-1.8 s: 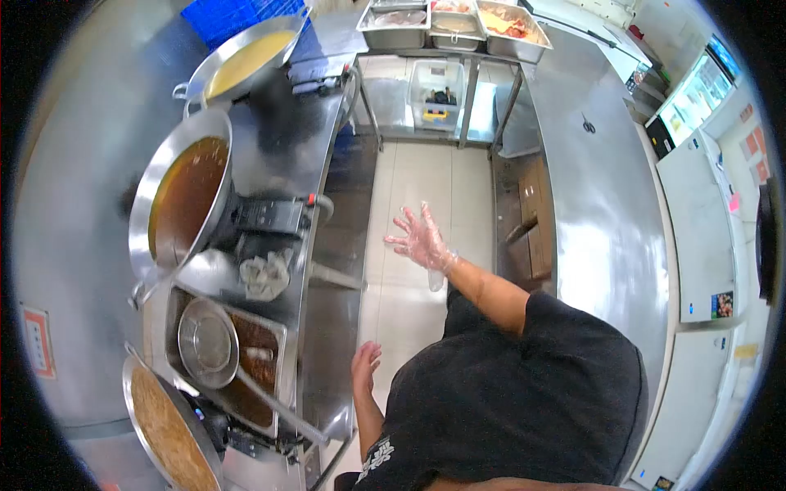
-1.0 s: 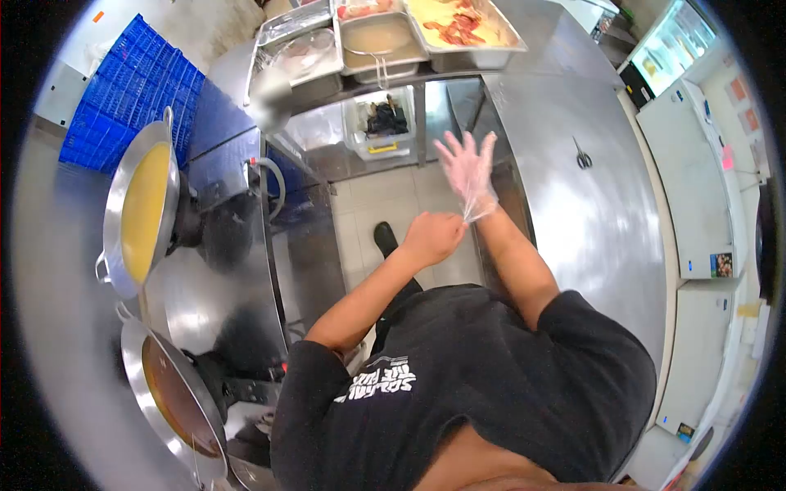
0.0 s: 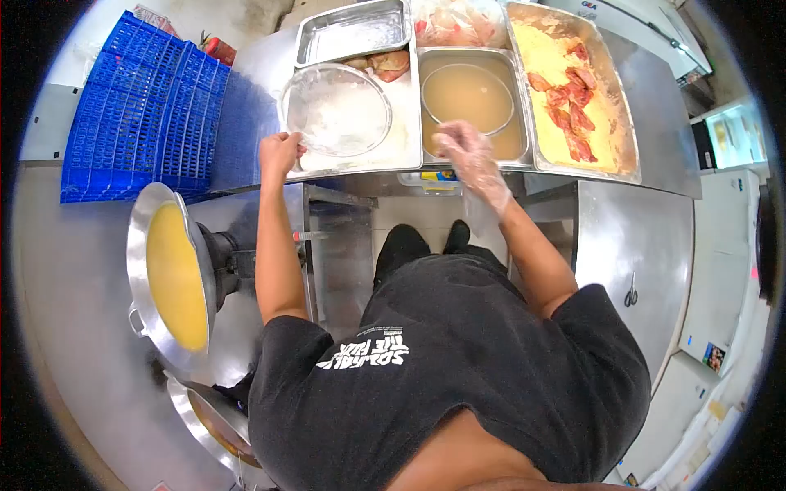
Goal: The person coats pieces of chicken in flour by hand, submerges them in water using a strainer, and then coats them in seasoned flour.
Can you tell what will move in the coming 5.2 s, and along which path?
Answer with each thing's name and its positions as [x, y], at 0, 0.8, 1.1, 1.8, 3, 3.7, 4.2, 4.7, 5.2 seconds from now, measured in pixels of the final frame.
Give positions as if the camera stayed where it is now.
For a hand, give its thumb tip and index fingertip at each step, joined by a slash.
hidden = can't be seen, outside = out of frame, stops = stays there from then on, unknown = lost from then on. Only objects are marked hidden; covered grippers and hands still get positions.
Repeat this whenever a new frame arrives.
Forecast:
flour-dusted round mesh sieve: [335, 110] [325, 84] [329, 83] [224, 78] [224, 118] stops
small empty steel tray: [352, 31] [352, 31] [352, 31] [352, 31] [342, 34] [267, 44] [267, 47] [265, 59] [275, 71]
raw chicken piece: [357, 64] [357, 64] [357, 64] [357, 64] [357, 64] [357, 64] [355, 93] [375, 111] [375, 111]
left hand: [297, 132]/[299, 143] [276, 115]/[274, 110] [276, 118]/[275, 111] [228, 116]/[233, 115] [313, 51]/[319, 53] [258, 62]/[263, 63] [263, 60]/[268, 60] [263, 68]/[269, 69] [276, 87]/[274, 94]
right hand: [440, 138]/[442, 129] [372, 140]/[377, 137] [374, 139]/[379, 135] [367, 145]/[377, 121] [362, 137]/[350, 131] [346, 92]/[330, 82] [329, 96]/[335, 95] [337, 70]/[330, 69] [336, 97]/[329, 71]

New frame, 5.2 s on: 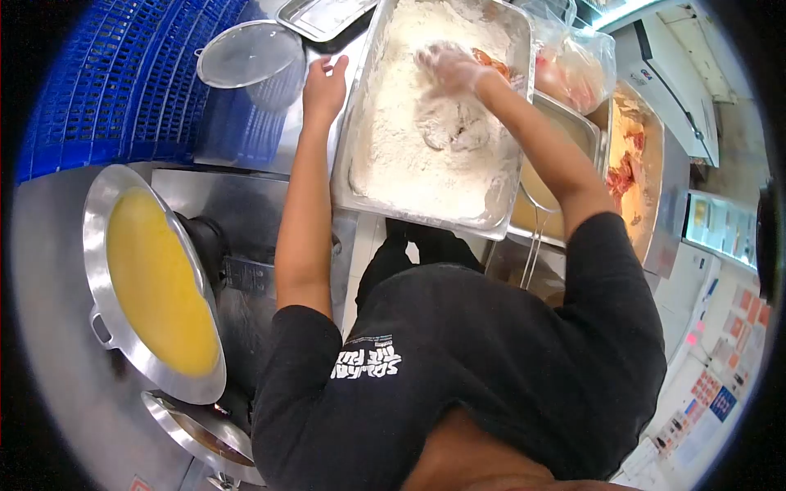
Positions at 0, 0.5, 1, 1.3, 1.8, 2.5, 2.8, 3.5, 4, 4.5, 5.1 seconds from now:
raw chicken piece: [491, 64] [491, 64] [491, 64] [491, 64] [490, 83] [471, 150] [471, 150] [471, 150] [471, 150] hidden hidden
left hand: [345, 57]/[329, 60] [357, 114]/[344, 104] [356, 115]/[343, 104] [355, 115]/[342, 104] [356, 116]/[344, 106] [354, 112]/[343, 102] [356, 112]/[344, 103] [356, 111]/[345, 100] [356, 113]/[345, 111] stops
right hand: [421, 103]/[418, 60] [391, 146]/[382, 104] [441, 160]/[448, 121] [440, 102]/[446, 95] [482, 63]/[470, 58] [438, 96]/[428, 83] [386, 70]/[384, 68] [446, 80]/[439, 70] [433, 105]/[433, 103] [442, 183]/[443, 178] [438, 153]/[442, 138]

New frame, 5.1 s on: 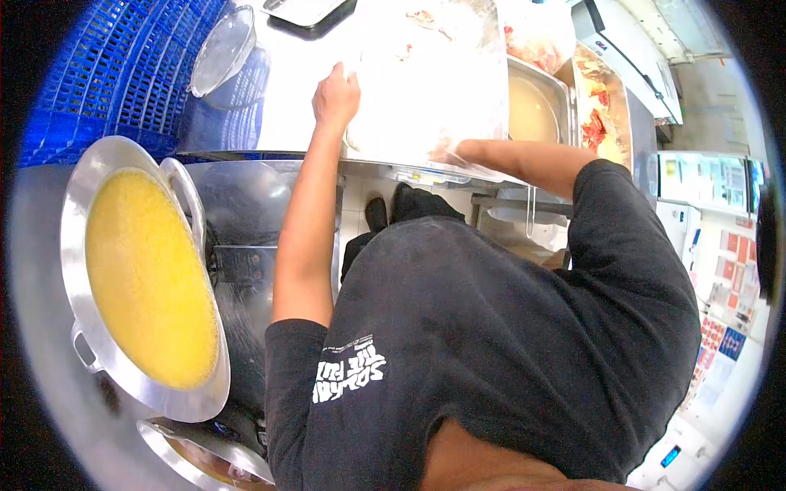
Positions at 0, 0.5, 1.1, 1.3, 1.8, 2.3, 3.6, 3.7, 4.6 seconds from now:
right hand: [427, 118]/[427, 105] [440, 32]/[440, 21] [397, 36]/[378, 25] [388, 63]/[373, 54] [376, 125]/[365, 112] [426, 47]/[418, 32] [429, 66]/[422, 44] [437, 51]/[430, 34] [428, 136]/[416, 117]

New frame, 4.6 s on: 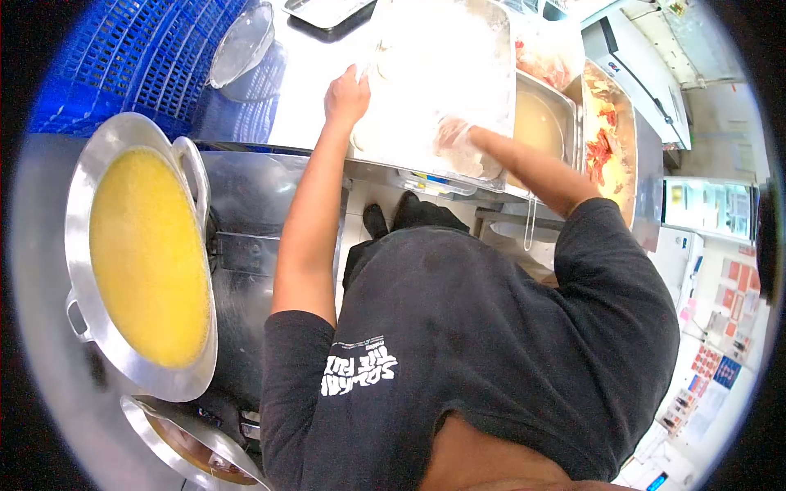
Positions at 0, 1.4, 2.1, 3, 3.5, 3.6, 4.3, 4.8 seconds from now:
right hand: [434, 142]/[424, 124] [385, 57]/[380, 58] [418, 98]/[408, 78] [436, 70]/[430, 53] [406, 164]/[390, 129] [427, 149]/[416, 127] [434, 160]/[433, 153] [412, 75]/[414, 70]

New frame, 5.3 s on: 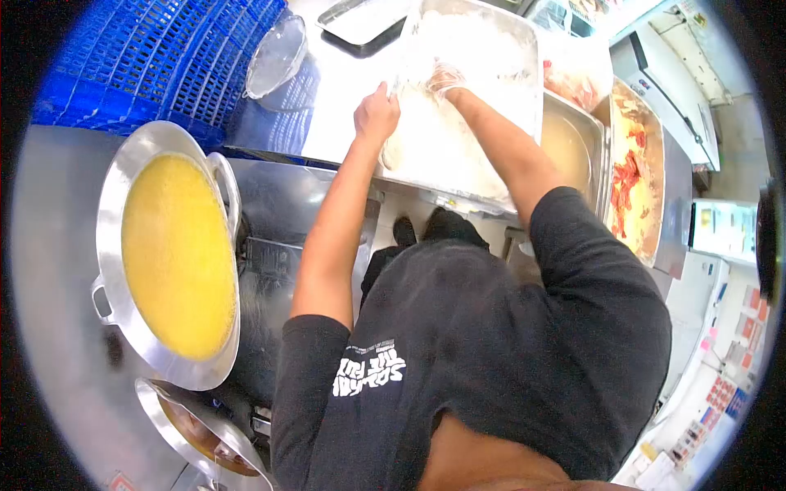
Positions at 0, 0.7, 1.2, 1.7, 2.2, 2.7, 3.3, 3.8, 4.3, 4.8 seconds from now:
right hand: [421, 82]/[428, 71] [465, 159]/[466, 156] [406, 94]/[410, 96] [417, 144]/[414, 128] [417, 166]/[418, 155] [484, 78]/[486, 83] [464, 124]/[461, 126] [475, 187]/[475, 185] [458, 127]/[464, 123] [445, 163]/[448, 159]

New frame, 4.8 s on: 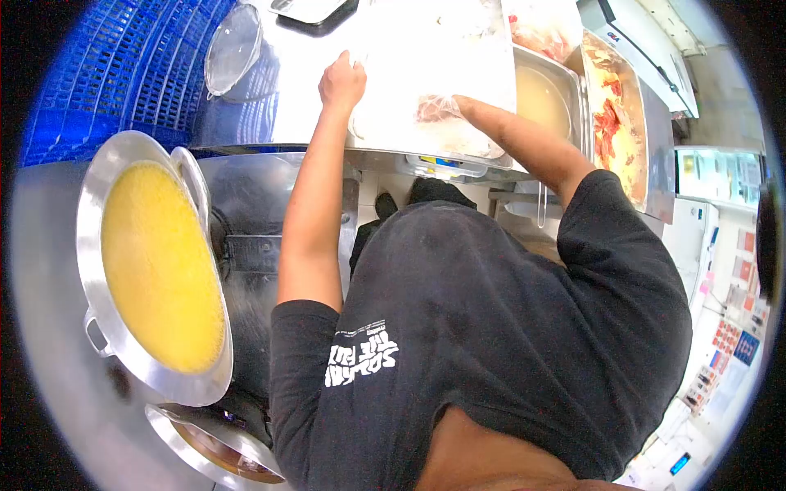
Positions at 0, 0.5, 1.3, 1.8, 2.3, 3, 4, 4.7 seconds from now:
left hand: [358, 65]/[348, 55] [359, 64]/[347, 55] [357, 64]/[347, 54] [358, 63]/[347, 53] [358, 65]/[348, 59] [359, 64]/[350, 58] [356, 62]/[342, 53] [431, 6]/outside
right hand: [420, 126]/[423, 123] [431, 142]/[430, 139] [443, 146]/[440, 139] [423, 87]/[427, 84] [408, 129]/[404, 121] [469, 62]/[467, 46] [457, 61]/[457, 51] [465, 54]/[465, 45]

